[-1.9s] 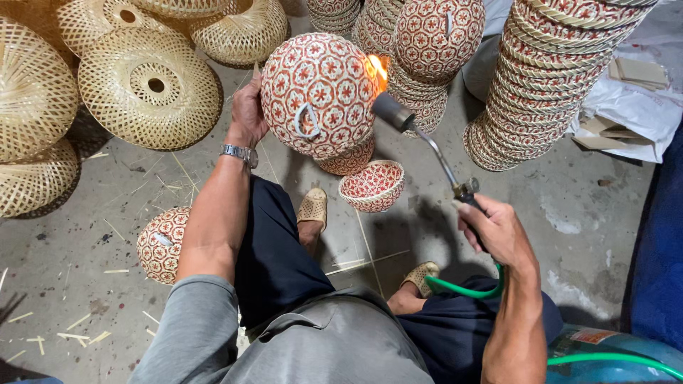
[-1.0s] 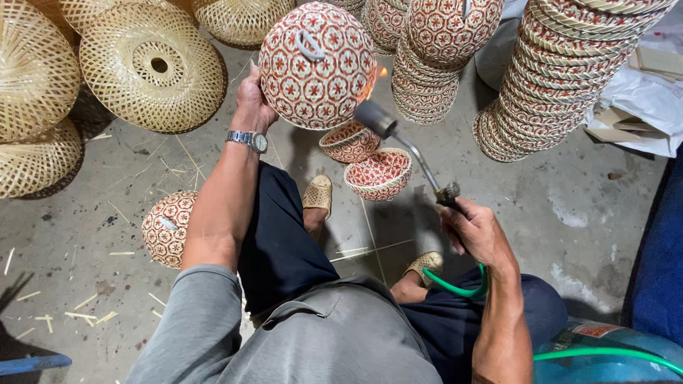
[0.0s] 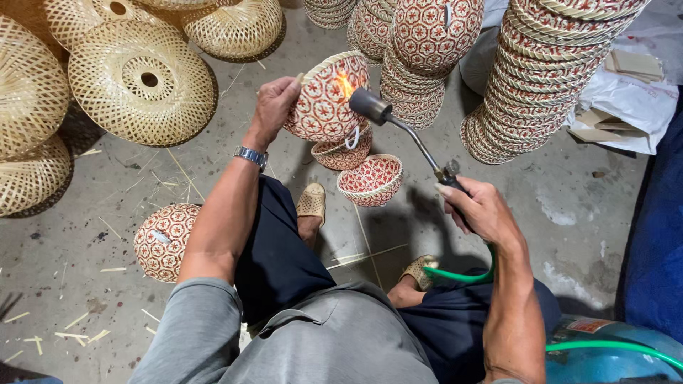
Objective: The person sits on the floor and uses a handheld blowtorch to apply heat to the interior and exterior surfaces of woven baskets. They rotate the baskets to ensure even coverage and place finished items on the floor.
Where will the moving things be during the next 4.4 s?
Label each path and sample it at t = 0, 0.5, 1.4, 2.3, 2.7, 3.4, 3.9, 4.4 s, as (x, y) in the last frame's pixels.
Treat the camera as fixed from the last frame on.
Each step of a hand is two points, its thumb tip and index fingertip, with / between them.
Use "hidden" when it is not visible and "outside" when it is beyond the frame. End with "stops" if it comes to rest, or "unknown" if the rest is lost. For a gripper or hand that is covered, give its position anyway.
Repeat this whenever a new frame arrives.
gas blowtorch with green hose: (420, 146) (392, 159) (434, 149) (413, 165) (430, 137) (430, 146) (415, 131) (473, 130)
red-patterned woven basket: (327, 97) (324, 78) (323, 68) (322, 76) (336, 95) (318, 79) (332, 97) (145, 129)
left hand: (297, 82)/(306, 90) (283, 76)/(297, 71) (265, 67)/(277, 60) (276, 67)/(288, 68) (303, 81)/(311, 83) (268, 72)/(276, 66) (306, 77)/(312, 79) (92, 151)/(87, 135)
right hand: (443, 187)/(449, 207) (417, 196)/(426, 213) (452, 192)/(454, 213) (439, 204)/(446, 222) (450, 179)/(458, 197) (454, 182)/(456, 199) (445, 171)/(452, 188) (485, 180)/(488, 198)

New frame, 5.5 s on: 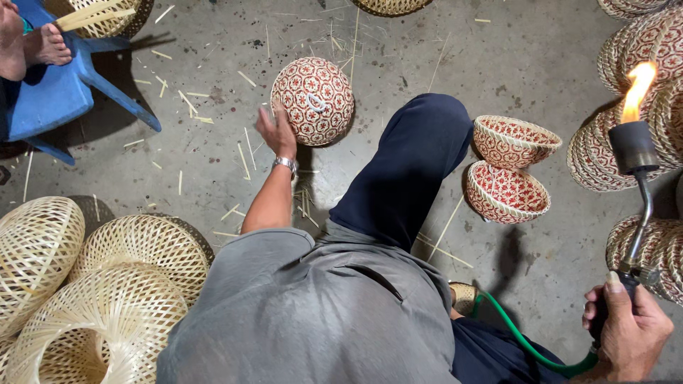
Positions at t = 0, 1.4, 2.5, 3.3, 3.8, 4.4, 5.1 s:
gas blowtorch with green hose: (645, 219) (679, 239) (641, 234) outside (604, 195) (622, 187) (654, 199)
red-patterned woven basket: (507, 193) (507, 193) (477, 188) (563, 174) (644, 102) (652, 108) (676, 82)
left hand: (282, 106)/(261, 104) (420, 59)/(428, 21) (464, 201)/(461, 200) (515, 165)/(524, 160) (574, 105)/(589, 85) (571, 109)/(591, 85) (580, 98)/(600, 60)
right hand: (611, 277)/(597, 294) (638, 286)/(622, 293) (607, 280)/(588, 286) (644, 321)/(625, 317) (575, 241)/(573, 244) (583, 227)/(582, 235) (596, 236)/(590, 246)

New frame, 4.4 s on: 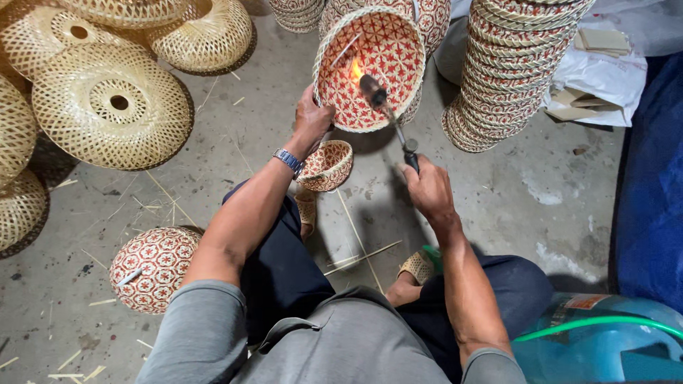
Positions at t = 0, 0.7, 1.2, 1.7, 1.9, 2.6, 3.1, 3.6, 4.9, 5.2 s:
gas blowtorch with green hose: (395, 125) (412, 118) (433, 111) (438, 128) (436, 133) (442, 122) (429, 98) (414, 103) (441, 90) (449, 95)
red-patterned woven basket: (369, 69) (362, 49) (355, 48) (352, 57) (347, 53) (346, 72) (350, 84) (354, 88) (384, 168) (375, 156)
left hand: (332, 106)/(328, 84) (329, 97)/(317, 70) (324, 94)/(307, 73) (310, 90)/(308, 78) (304, 85)/(303, 73) (299, 86)/(301, 74) (299, 91)/(306, 88) (306, 94)/(309, 87) (346, 137)/(345, 103) (334, 128)/(337, 139)
right hand: (403, 165)/(411, 168) (412, 165)/(419, 171) (427, 161)/(432, 172) (436, 176)/(441, 189) (438, 179)/(441, 191) (447, 162)/(453, 178) (436, 145)/(444, 160) (418, 150)/(427, 156) (433, 150)/(450, 153) (442, 147)/(450, 151)

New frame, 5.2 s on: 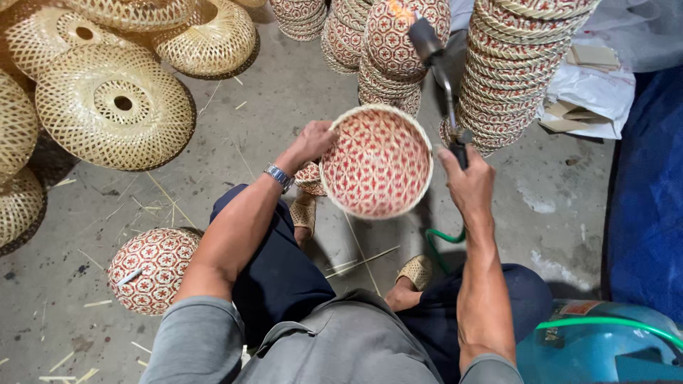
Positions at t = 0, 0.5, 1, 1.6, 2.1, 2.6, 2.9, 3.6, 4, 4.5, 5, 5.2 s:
gas blowtorch with green hose: (448, 101) (392, 133) (427, 123) (445, 131) (439, 126) (433, 138) (418, 144) (389, 139) (390, 134) (395, 138) (414, 136) (412, 129)
red-patterned woven basket: (376, 161) (361, 117) (361, 108) (359, 104) (351, 87) (332, 65) (332, 57) (351, 67) (358, 67) (357, 70) (352, 71) (356, 76)
left hand: (335, 133)/(338, 143) (322, 114)/(319, 102) (319, 114)/(314, 99) (321, 110)/(317, 96) (312, 101)/(305, 92) (298, 94)/(291, 86) (296, 89)/(287, 78) (307, 96)/(294, 79) (308, 97)/(297, 77) (311, 96)/(299, 79) (312, 97)/(299, 78) (317, 100)/(307, 83)
right hand: (441, 152)/(449, 156) (412, 178)/(420, 180) (427, 170)/(437, 175) (448, 170)/(463, 177) (447, 170)/(461, 181) (436, 183)/(448, 194) (427, 190)/(438, 200) (407, 177)/(420, 179) (402, 175)/(415, 175) (407, 176)/(419, 176) (416, 177)/(425, 180) (416, 169)/(425, 174)

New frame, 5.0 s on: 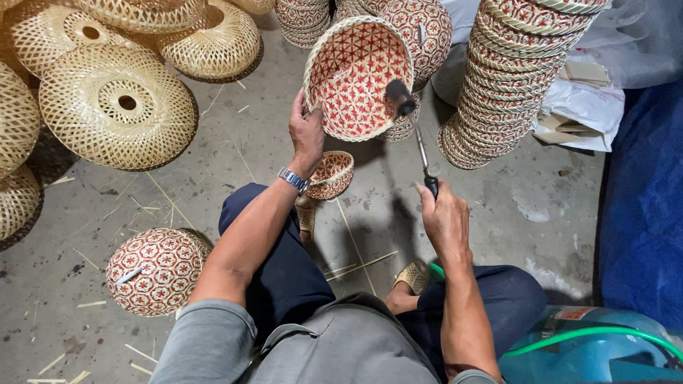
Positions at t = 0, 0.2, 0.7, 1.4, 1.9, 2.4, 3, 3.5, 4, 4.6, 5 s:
gas blowtorch with green hose: (419, 144) (417, 137) (394, 145) (394, 165) (391, 154) (462, 149) (411, 169) (434, 158) (432, 164) (436, 155) (428, 157)
red-patterned woven basket: (359, 79) (362, 84) (368, 96) (368, 101) (359, 99) (364, 148) (339, 113) (328, 129) (319, 117) (312, 101) (311, 96)
left hand: (319, 103)/(306, 84) (323, 106)/(314, 90) (325, 110)/(326, 98) (329, 108)/(319, 91) (318, 114)/(296, 89) (345, 175)/(340, 152) (333, 118)/(328, 114) (297, 96)/(291, 115) (271, 84)/(278, 100) (253, 79)/(270, 72) (251, 81)/(261, 68)
right hand: (420, 184)/(429, 187) (420, 176)/(428, 182) (404, 180)/(414, 182) (412, 196)/(428, 199) (415, 193)/(423, 191) (464, 200)/(464, 211) (433, 209)/(435, 216) (449, 200)/(456, 218) (454, 206)/(461, 225) (455, 202)/(460, 220) (445, 204)/(446, 220)

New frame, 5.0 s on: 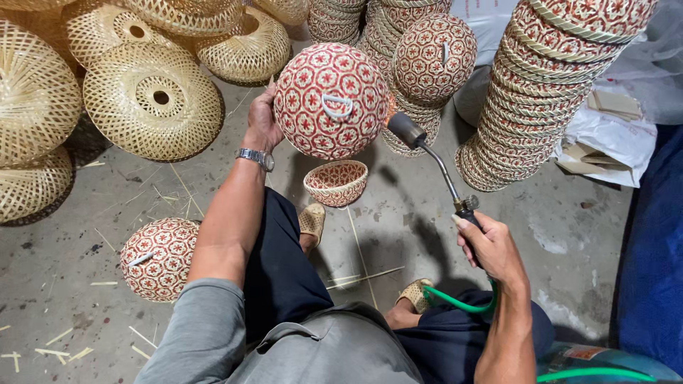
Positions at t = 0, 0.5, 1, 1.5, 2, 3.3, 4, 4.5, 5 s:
gas blowtorch with green hose: (444, 171) (409, 181) (412, 167) (418, 163) (428, 161) (392, 162) (423, 168) (461, 144) (421, 146)
red-patterned woven basket: (331, 101) (321, 92) (319, 90) (319, 87) (328, 86) (322, 86) (317, 76) (345, 112) (336, 102)
left hand: (273, 83)/(284, 71) (267, 88)/(281, 75) (260, 83)/(279, 78) (266, 78)/(283, 79) (284, 77)/(289, 97) (278, 84)/(291, 76) (258, 78)/(276, 67) (301, 88)/(310, 95) (306, 86)/(314, 95)
right hand: (459, 220)/(459, 236) (434, 224)/(436, 241) (426, 214)/(430, 231) (432, 211)/(436, 229) (440, 205)/(442, 222) (414, 206)/(419, 218) (442, 207)/(444, 223) (479, 188)/(480, 205) (442, 190)/(452, 205)

